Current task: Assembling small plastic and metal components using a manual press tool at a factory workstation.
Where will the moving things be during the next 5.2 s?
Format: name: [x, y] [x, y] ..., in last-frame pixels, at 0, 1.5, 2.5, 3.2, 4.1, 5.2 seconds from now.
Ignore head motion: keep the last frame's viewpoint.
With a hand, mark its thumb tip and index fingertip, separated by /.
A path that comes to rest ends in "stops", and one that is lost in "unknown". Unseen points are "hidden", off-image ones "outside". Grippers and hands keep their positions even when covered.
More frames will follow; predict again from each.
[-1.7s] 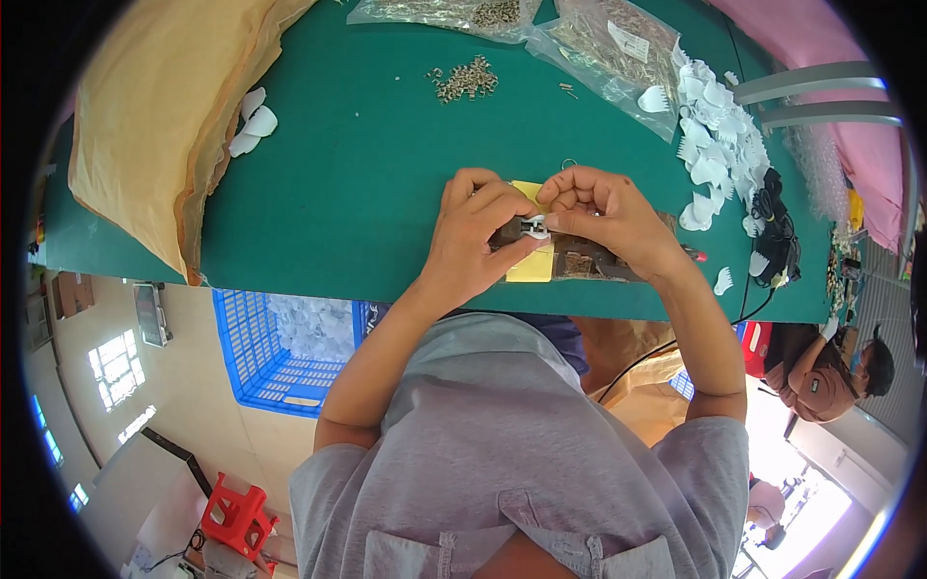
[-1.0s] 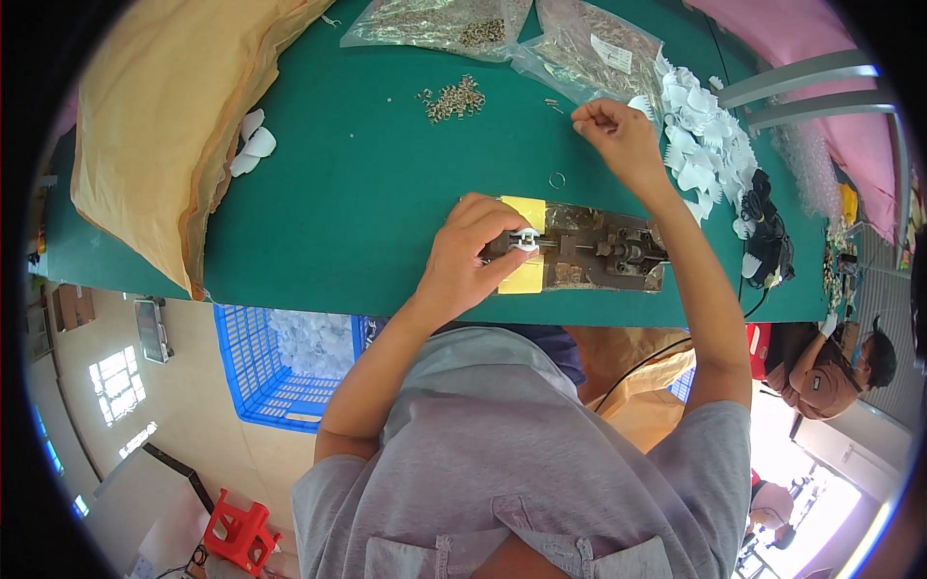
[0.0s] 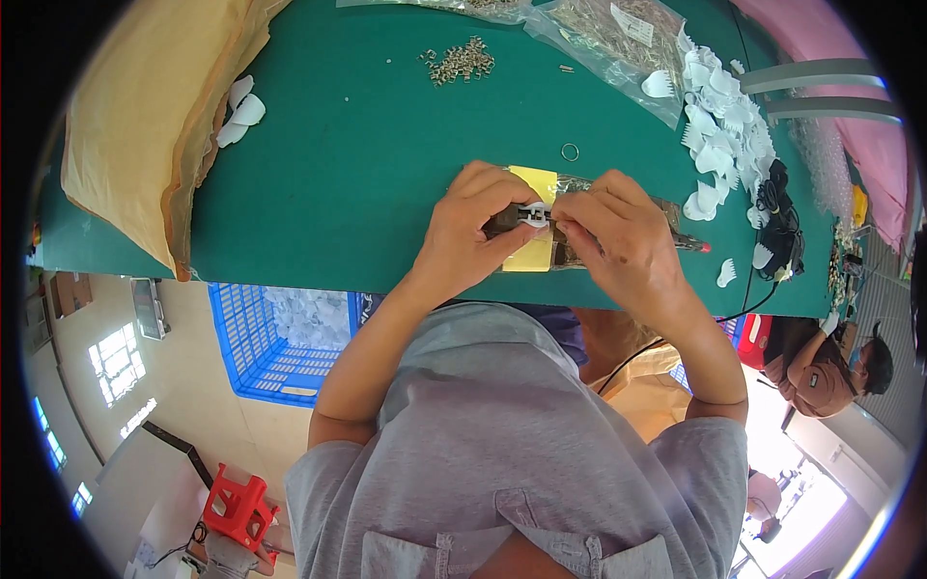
red-handled press lever: [698, 246] [698, 246] hidden [719, 245] [696, 243] [696, 243]
white plastic claw clip: [535, 214] [535, 217] [516, 214] hidden hidden hidden
white plastic clip half: [659, 84] [659, 84] [659, 84] [659, 84] [665, 89] [535, 205]
left hand: [534, 231]/[530, 206] [546, 235]/[525, 209] [521, 227]/[513, 214] [261, 244]/[247, 213] [512, 242]/[528, 228] [522, 233]/[533, 191]
right hand: [571, 227]/[560, 214] [564, 198]/[561, 188] [685, 192]/[693, 185] [748, 216]/[731, 211] [663, 98]/[654, 81] [550, 235]/[559, 226]

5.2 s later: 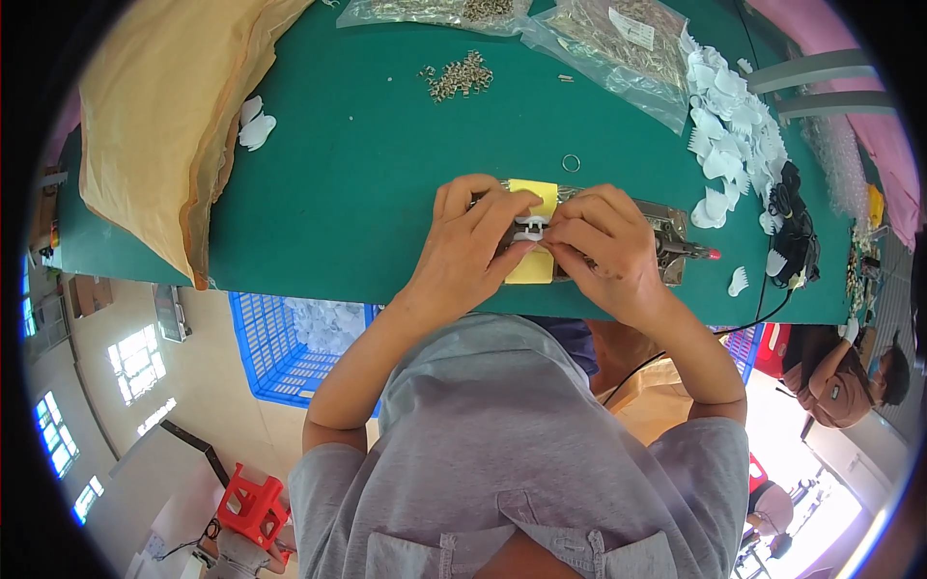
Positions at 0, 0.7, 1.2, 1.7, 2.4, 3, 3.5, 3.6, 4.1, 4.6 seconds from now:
right hand: [551, 249]/[558, 240] [569, 114]/[570, 106] [563, 238]/[561, 228] [551, 126]/[549, 107] [532, 108]/[541, 114] [552, 231]/[553, 217] [548, 231]/[552, 226] [549, 228]/[555, 221] [555, 217]/[556, 202] [648, 224]/[653, 212]

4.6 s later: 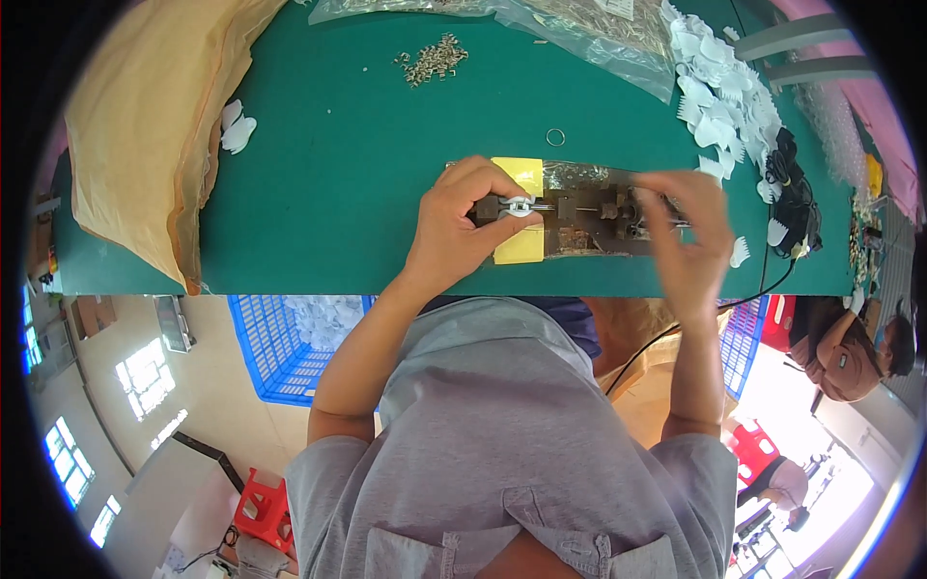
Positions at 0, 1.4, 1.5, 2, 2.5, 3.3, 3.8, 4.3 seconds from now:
left hand: [534, 221]/[513, 203] [519, 224]/[510, 194] [522, 225]/[513, 202] [514, 223]/[520, 197] [517, 221]/[516, 188] [524, 222]/[524, 192] [523, 225]/[512, 173] [520, 225]/[509, 166]
right hand: [644, 196]/[648, 183] [533, 207]/[539, 198] [532, 213]/[539, 203] [531, 215]/[538, 203] [534, 212]/[539, 198] [539, 209]/[539, 197] [539, 208]/[538, 195] [553, 193]/[553, 181]

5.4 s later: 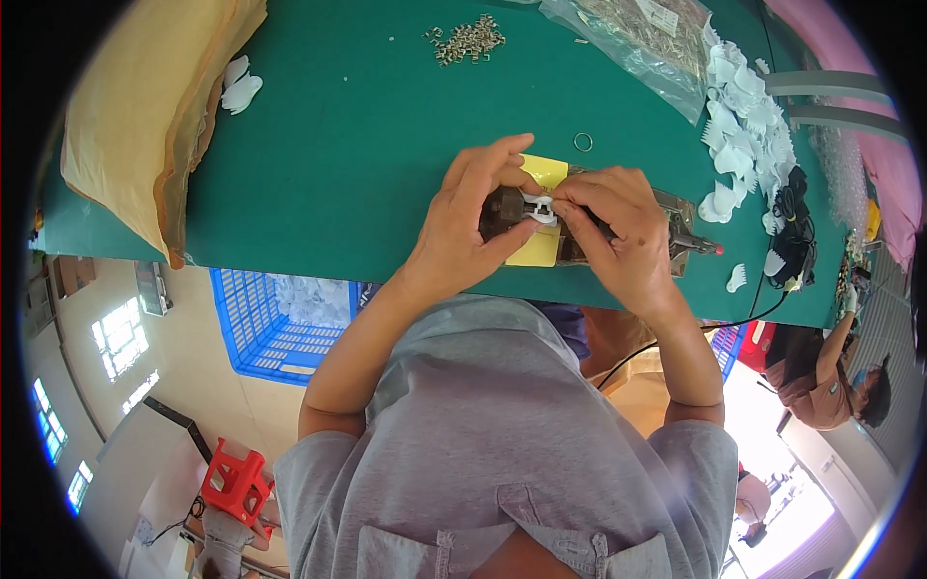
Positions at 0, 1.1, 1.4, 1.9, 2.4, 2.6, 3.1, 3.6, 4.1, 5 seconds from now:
red-handled press lever: [711, 248] [711, 248] [711, 248] [711, 248] [711, 248] [711, 248] [711, 248] [763, 271] [735, 254] [722, 249]
left hand: [527, 227]/[528, 138] [528, 225]/[528, 152] [530, 224]/[536, 160] [530, 225]/[534, 156] [526, 222]/[531, 155] [530, 225]/[535, 154] [550, 226]/[542, 199] [552, 229]/[536, 203] [545, 233]/[531, 211] [231, 102]/[228, 92]
right hand: [561, 208]/[565, 198] [581, 185]/[575, 179] [565, 210]/[564, 199] [560, 212]/[560, 205] [559, 211]/[565, 207] [549, 208]/[561, 188] [704, 211]/[701, 196] [777, 229]/[757, 223] [790, 229]/[776, 234] [749, 219]/[742, 226]

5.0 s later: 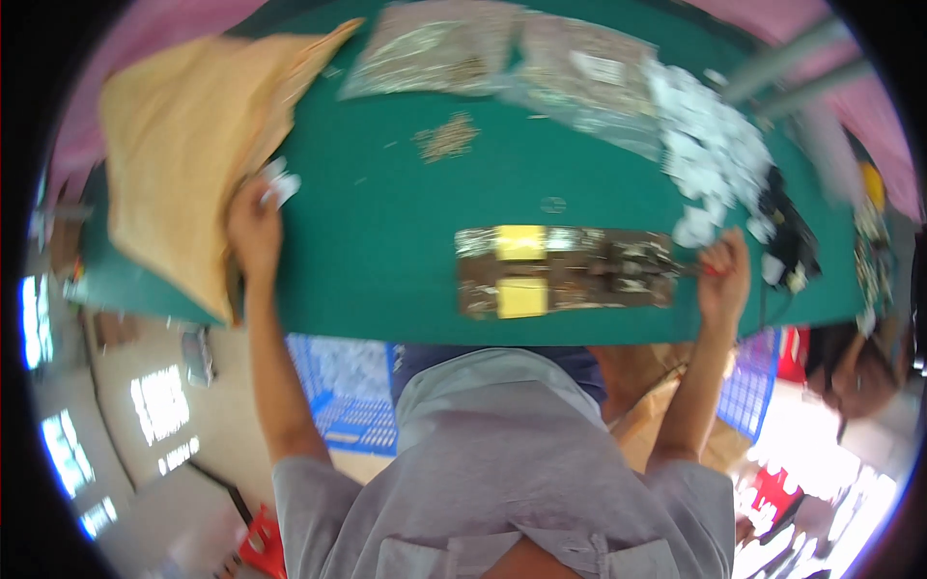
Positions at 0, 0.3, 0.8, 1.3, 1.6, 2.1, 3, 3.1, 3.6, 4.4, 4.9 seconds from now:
white plastic clip half: [275, 182] [337, 215] [527, 315] [528, 282] [522, 276] [522, 275] [535, 273] stops
white plastic clip half: hidden hidden [709, 209] [536, 228] [522, 250] [523, 261] [535, 260] stops
left hand: [273, 195]/[270, 186] [310, 214]/[316, 204] [505, 328]/[517, 310] [509, 289]/[517, 274] [509, 277]/[497, 224] [512, 284]/[505, 204] [528, 283]/[520, 255] stops
right hand: [735, 233]/[729, 242] [707, 206]/[710, 193] [711, 222]/[707, 205] [556, 234]/[552, 224] [542, 250]/[538, 242] [545, 283]/[541, 271] [492, 160]/[492, 150] [486, 159]/[485, 149] [489, 144]/[491, 141] [501, 164]/[499, 151] [494, 153]/[496, 144]

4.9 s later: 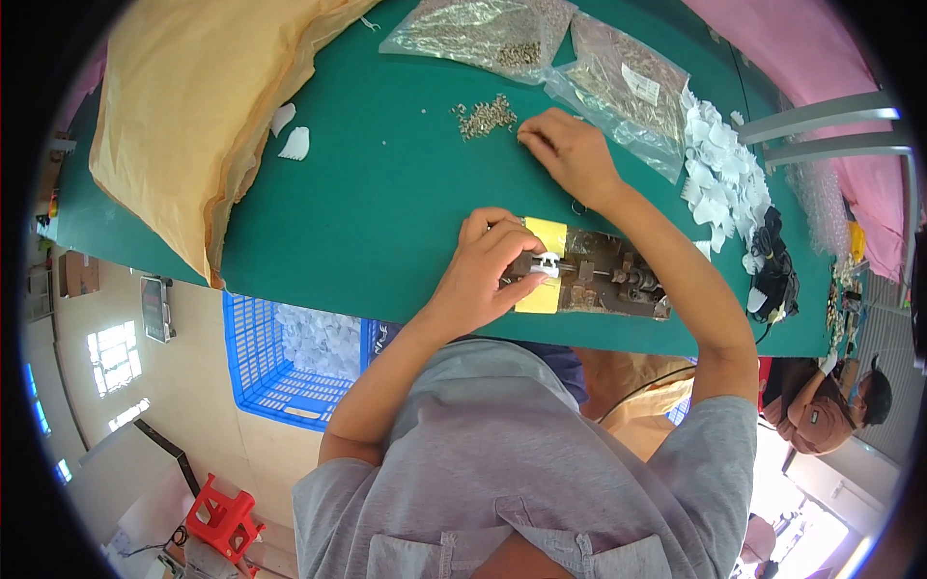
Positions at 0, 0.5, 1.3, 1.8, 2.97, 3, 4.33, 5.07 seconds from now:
red-handled press lever: [693, 289] [693, 289] [693, 289] [693, 289] [693, 289] [693, 289] [693, 289] [732, 298]
right hand: [523, 142]/[526, 134] [558, 259]/[563, 253] [557, 269]/[557, 256] [554, 255]/[561, 251] [570, 134]/[576, 132] [570, 138]/[576, 136] [666, 260]/[672, 242] [755, 275]/[729, 283]

